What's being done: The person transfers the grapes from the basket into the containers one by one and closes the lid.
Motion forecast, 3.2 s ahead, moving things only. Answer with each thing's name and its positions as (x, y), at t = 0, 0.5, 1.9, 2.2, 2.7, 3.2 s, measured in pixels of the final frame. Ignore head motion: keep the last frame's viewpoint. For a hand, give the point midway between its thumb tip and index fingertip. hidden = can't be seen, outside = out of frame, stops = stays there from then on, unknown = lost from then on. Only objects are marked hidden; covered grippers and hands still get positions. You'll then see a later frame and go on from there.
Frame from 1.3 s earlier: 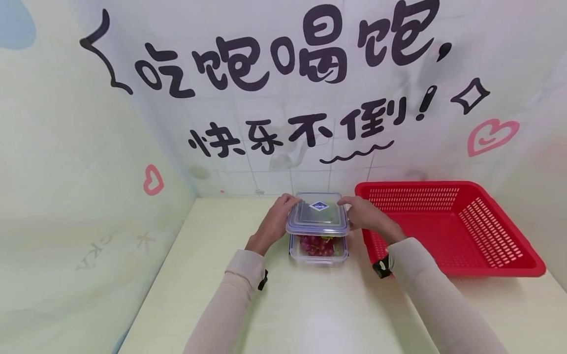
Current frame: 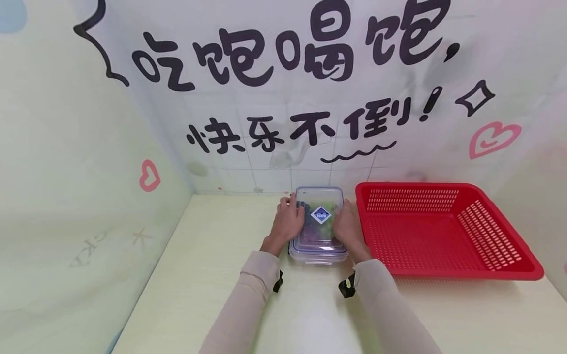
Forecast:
left hand: (290, 198) (287, 200) (285, 206) (282, 208) (290, 210) (289, 210)
right hand: (332, 206) (331, 206) (336, 218) (340, 217) (333, 218) (333, 217)

